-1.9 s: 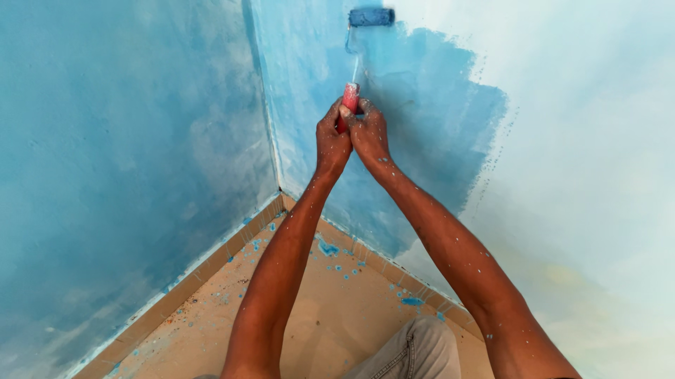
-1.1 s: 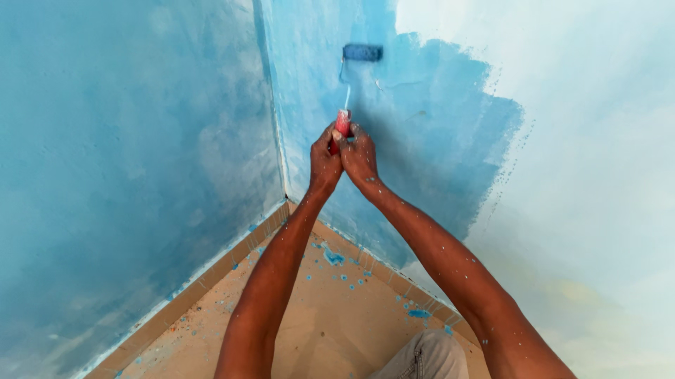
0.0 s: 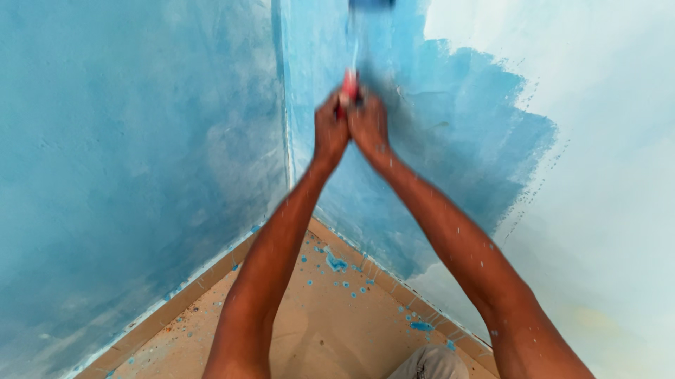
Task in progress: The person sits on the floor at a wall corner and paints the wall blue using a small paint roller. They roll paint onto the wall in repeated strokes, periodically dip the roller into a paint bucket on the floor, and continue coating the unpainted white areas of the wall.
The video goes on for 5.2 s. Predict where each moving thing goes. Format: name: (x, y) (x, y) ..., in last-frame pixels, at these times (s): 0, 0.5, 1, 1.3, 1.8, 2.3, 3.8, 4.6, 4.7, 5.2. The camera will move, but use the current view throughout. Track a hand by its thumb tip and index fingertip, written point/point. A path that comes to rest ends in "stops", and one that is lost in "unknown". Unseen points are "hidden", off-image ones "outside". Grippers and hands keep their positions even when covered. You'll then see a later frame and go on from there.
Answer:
small paint roller with red handle: (354, 58) (338, 22) (332, 31) (327, 52) (324, 54) (307, 43) (299, 83) (306, 99) (304, 93) (326, 147)
left hand: (361, 98)/(356, 71) (345, 50)/(353, 45) (345, 56)/(351, 63) (333, 87)/(341, 80) (328, 88)/(334, 80) (319, 66)/(326, 63) (308, 118)/(317, 112) (318, 118)/(326, 117) (317, 112)/(323, 110) (334, 178)/(336, 166)
right hand: (341, 93)/(347, 96) (335, 49)/(341, 55) (333, 57)/(342, 64) (324, 81)/(333, 86) (321, 87)/(326, 92) (310, 69)/(317, 71) (301, 116)/(309, 117) (307, 118)/(316, 124) (307, 114)/(317, 120) (320, 173)/(324, 174)

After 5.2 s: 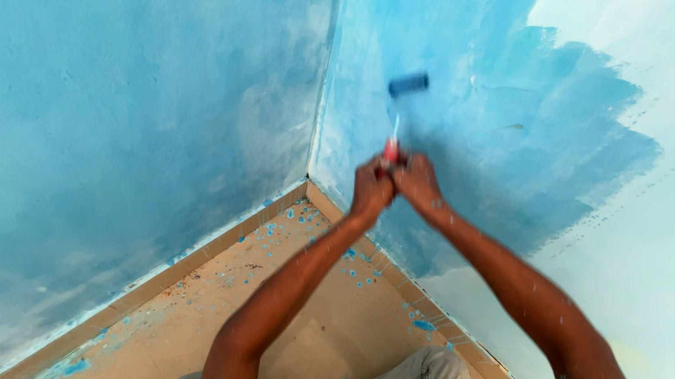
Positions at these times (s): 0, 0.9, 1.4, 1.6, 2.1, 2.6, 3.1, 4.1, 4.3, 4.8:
small paint roller with red handle: (395, 128) (383, 63) (361, 129) (358, 76) (343, 119) (334, 144) (348, 168) (379, 250) (366, 193) (386, 227)
left hand: (399, 166)/(402, 151) (390, 104)/(395, 93) (364, 155)/(362, 135) (360, 113)/(364, 93) (343, 139)/(343, 123) (329, 160)/(334, 145) (346, 190)/(349, 180) (374, 267)/(382, 259) (367, 219)/(376, 215) (388, 244)/(397, 239)
right hand: (384, 158)/(385, 159) (376, 107)/(378, 109) (348, 155)/(355, 150) (346, 110)/(353, 109) (331, 141)/(338, 139) (319, 159)/(330, 152) (339, 191)/(347, 187) (367, 267)/(376, 263) (358, 216)/(369, 214) (381, 247)/(391, 247)

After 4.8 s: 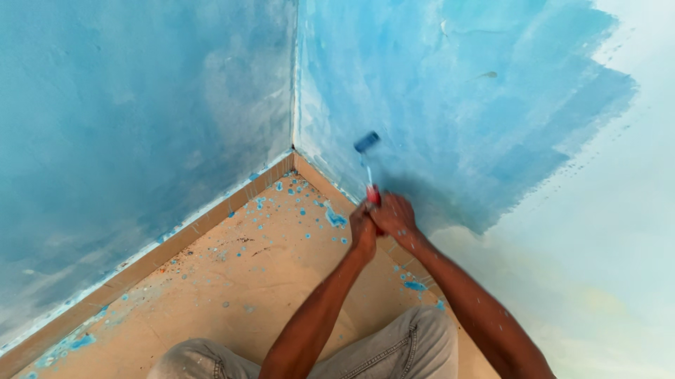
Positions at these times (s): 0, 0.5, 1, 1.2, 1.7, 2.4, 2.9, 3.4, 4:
small paint roller with red handle: (370, 179) (377, 186) (348, 160) (351, 188) (350, 193) (373, 196) (384, 223) (412, 239) (422, 248)
left hand: (372, 194)/(381, 189) (376, 202)/(384, 198) (349, 178)/(357, 168) (353, 199)/(355, 185) (347, 207)/(349, 189) (367, 220)/(369, 199) (377, 247)/(378, 227) (404, 265)/(409, 244) (418, 275)/(421, 251)
right hand: (366, 199)/(377, 199) (364, 205)/(372, 205) (337, 182)/(348, 170) (337, 202)/(347, 192) (331, 204)/(342, 193) (350, 212)/(359, 204) (360, 237)/(370, 225) (384, 254)/(392, 240) (397, 264)/(404, 250)

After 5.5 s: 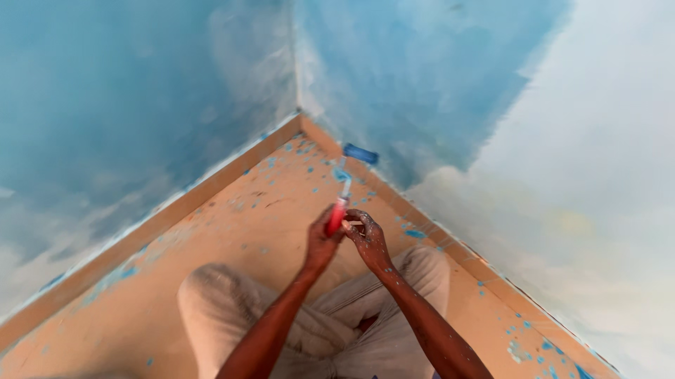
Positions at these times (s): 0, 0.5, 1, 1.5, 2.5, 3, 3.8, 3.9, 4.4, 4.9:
small paint roller with red handle: (346, 189) outside outside outside outside outside outside outside outside outside
left hand: (343, 226)/(335, 205) outside outside outside outside outside outside outside outside outside
right hand: (347, 225)/(349, 213) (322, 262)/(323, 245) (334, 265)/(335, 252) (346, 274)/(347, 262) (347, 280)/(349, 268) (342, 282)/(344, 270) (327, 282)/(327, 271) stops

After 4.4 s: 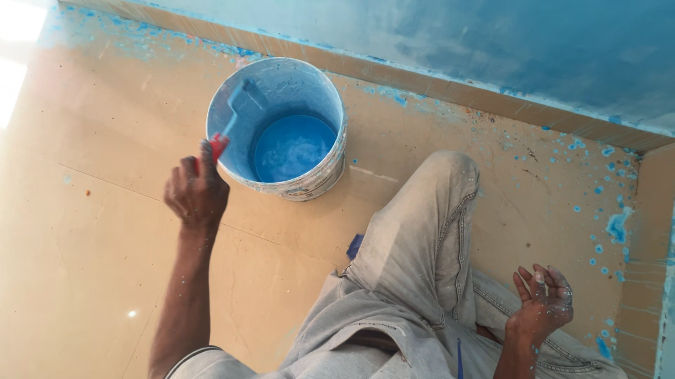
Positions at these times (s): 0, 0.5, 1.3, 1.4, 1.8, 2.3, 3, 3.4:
small paint roller with red handle: (230, 124) (225, 116) (227, 95) (238, 84) (426, 72) (583, 156) outside outside
left hand: (204, 159)/(202, 142) (209, 152)/(201, 137) (237, 141)/(228, 122) (253, 131)/(246, 122) (413, 117)/(414, 104) (557, 169)/(557, 168) outside/(672, 161) outside
right hand: (536, 273)/(549, 271) (535, 279)/(547, 275) (537, 289)/(546, 284) (534, 287)/(542, 282) (529, 261)/(536, 256) (565, 206)/(560, 204) (636, 326)/(659, 332) (622, 326)/(645, 332)

